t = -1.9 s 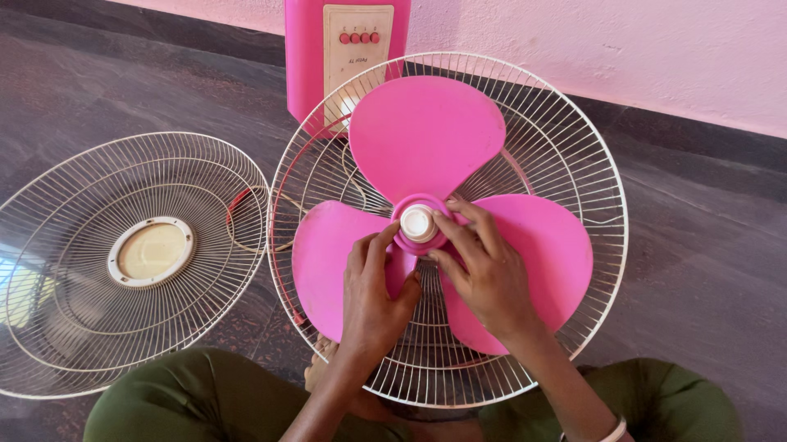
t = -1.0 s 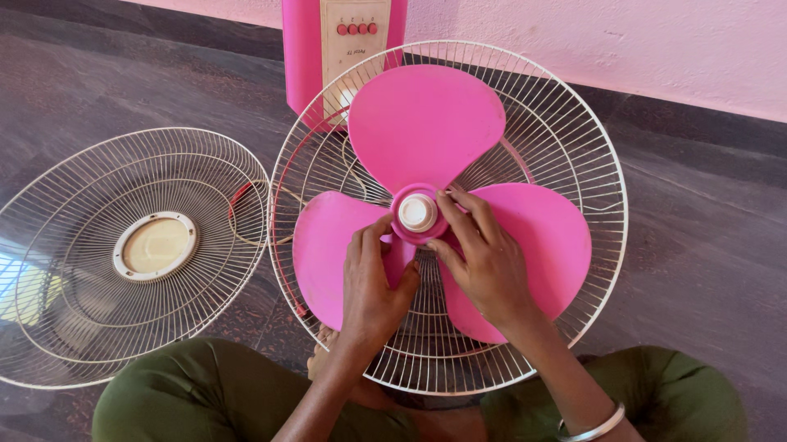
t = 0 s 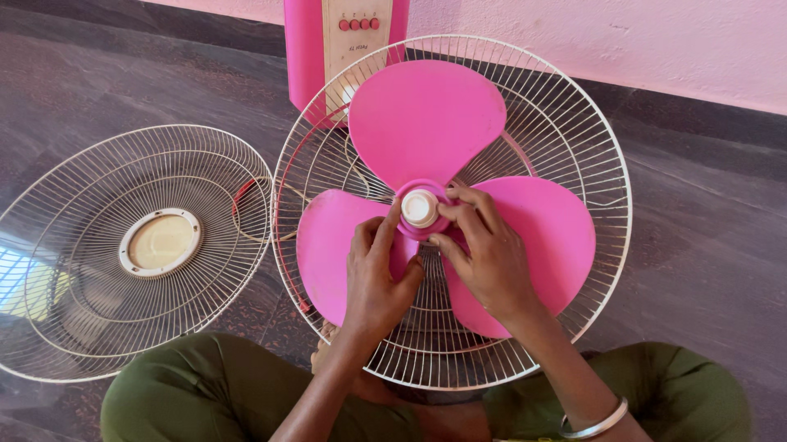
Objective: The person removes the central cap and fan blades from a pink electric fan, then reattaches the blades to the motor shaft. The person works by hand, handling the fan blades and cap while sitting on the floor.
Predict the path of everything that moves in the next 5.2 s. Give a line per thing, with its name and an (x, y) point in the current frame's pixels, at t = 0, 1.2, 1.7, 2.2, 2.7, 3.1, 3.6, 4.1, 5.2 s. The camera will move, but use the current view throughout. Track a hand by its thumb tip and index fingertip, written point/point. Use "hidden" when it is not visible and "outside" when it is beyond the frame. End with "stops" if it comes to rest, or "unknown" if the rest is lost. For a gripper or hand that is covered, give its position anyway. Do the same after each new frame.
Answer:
white plastic blade cap: (419, 207) (421, 207) (421, 209) (421, 209) (422, 210) (422, 209) (424, 214) (429, 217) (436, 234)
left hand: (413, 266)/(394, 202) (417, 266)/(396, 209) (419, 267)/(397, 212) (419, 268)/(393, 211) (419, 268)/(391, 208) (419, 268)/(397, 209) (420, 267)/(398, 204) (428, 258)/(408, 210) (423, 255)/(416, 237)
right hand: (431, 239)/(443, 207) (433, 240)/(441, 201) (436, 240)/(440, 196) (434, 241)/(446, 197) (435, 242)/(447, 192) (434, 242)/(439, 196) (432, 241)/(448, 209) (437, 240)/(448, 194) (443, 255)/(441, 229)

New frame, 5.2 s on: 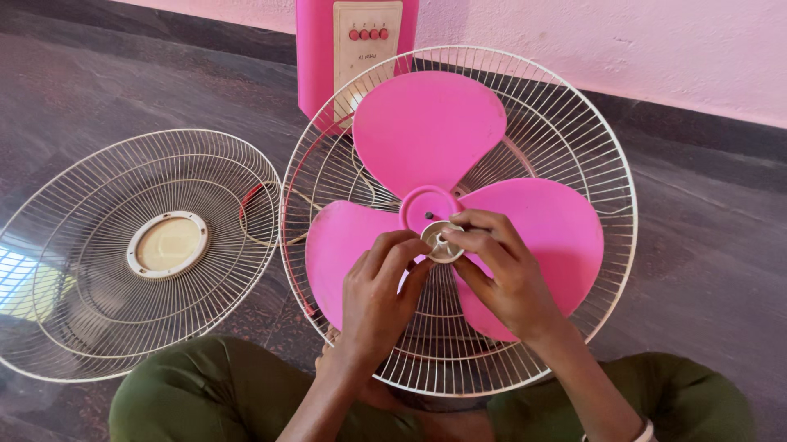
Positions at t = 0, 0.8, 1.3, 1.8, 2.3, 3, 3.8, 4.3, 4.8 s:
white plastic blade cap: (443, 242) (449, 247) (464, 256) (670, 190) (605, 260) (579, 295) (582, 301) (586, 309) (586, 309)
left hand: (430, 263)/(424, 245) (434, 268)/(439, 244) (459, 282)/(449, 257) (433, 263)/(429, 239) (407, 259)/(391, 224) (666, 420)/(666, 389) (391, 232)/(382, 210) (413, 212)/(395, 211) (405, 208)/(398, 216)
right hand: (450, 263)/(448, 237) (458, 278)/(468, 229) (464, 283)/(474, 234) (662, 215)/(687, 175) (597, 265)/(605, 255) (573, 296)/(592, 286) (543, 213)/(545, 197) (558, 201)/(555, 185) (559, 186)/(560, 163)

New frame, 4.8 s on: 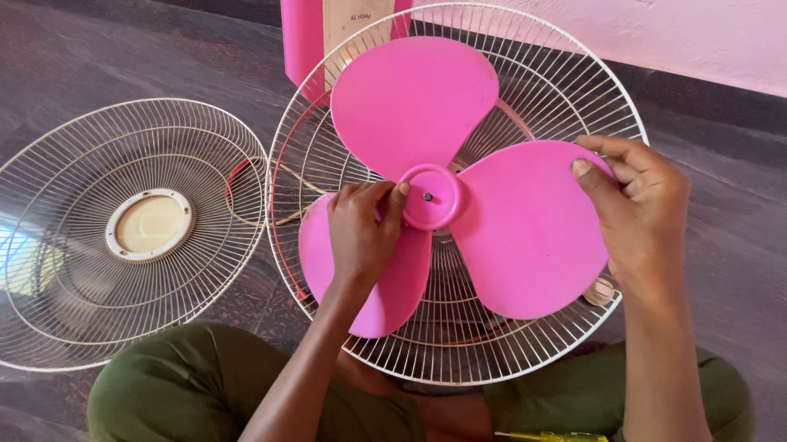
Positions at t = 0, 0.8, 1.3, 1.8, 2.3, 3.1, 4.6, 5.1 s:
left hand: (404, 187)/(396, 196) (265, 186)/(271, 198) (220, 187)/(268, 194) (221, 179)/(271, 191) (270, 177)/(261, 195) (402, 201)/(393, 215) (419, 197)/(411, 220) (414, 188)/(409, 216)
right hand: (573, 162)/(575, 137) (586, 194)/(589, 159) (461, 83)/(470, 44) (391, 253)/(386, 221) (431, 242)/(443, 165) (458, 246)/(459, 234) (471, 220)/(461, 212) (459, 228)/(453, 206)

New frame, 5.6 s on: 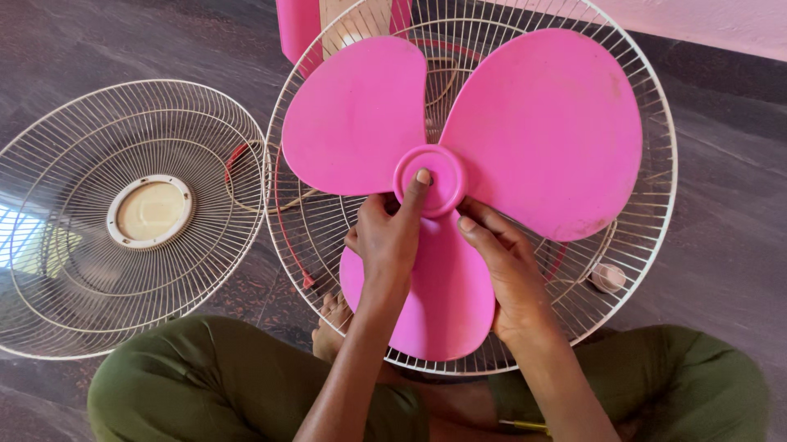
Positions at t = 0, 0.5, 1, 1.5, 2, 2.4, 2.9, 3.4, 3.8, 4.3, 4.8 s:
pink three-blade fan propeller: (429, 179) (431, 183) (433, 184) (430, 185) (426, 183) (427, 186) (428, 173) (451, 174) (625, 174) outside (782, 175)
left hand: (425, 177)/(415, 201) (429, 181)/(426, 193) (426, 190)/(425, 197) (423, 189)/(422, 193) (419, 186)/(425, 195) (419, 188)/(429, 197) (424, 183)/(434, 186) (442, 199)/(433, 206) (602, 222)/(570, 203) outside (780, 199)/(754, 177)
right hand: (465, 225)/(460, 199) (469, 213)/(460, 205) (477, 215)/(465, 204) (474, 214)/(462, 202) (474, 210)/(462, 201) (474, 211)/(461, 201) (499, 212)/(466, 206) (486, 248)/(476, 200) (660, 258)/(644, 218) outside outside

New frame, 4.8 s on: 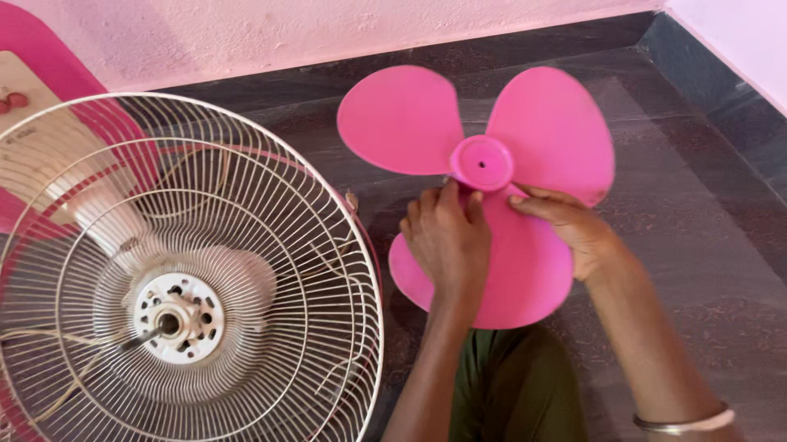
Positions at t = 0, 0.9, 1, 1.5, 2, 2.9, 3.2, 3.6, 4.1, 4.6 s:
pink three-blade fan propeller: (482, 165) (471, 190) (470, 190) (412, 225) stops
pink fan body with rear wire guard: (177, 317) (177, 317) (177, 317) (177, 317) (177, 317) (155, 326) (156, 328) (156, 324) (160, 316) (138, 330)
left hand: (474, 196)/(451, 181) (456, 230)/(446, 213) (452, 242)/(442, 223) (498, 352)/(492, 346) outside (150, 364)/(106, 335) (96, 365)/(46, 344) outside outside outside
right hand: (516, 202)/(505, 188) (490, 217)/(481, 209) (489, 219)/(485, 211) (464, 213)/(470, 195) (148, 336)/(132, 307) (171, 349)/(164, 310) (280, 271)/(281, 234) (331, 229)/(330, 186) (280, 267)/(290, 224) (140, 331)/(124, 320)

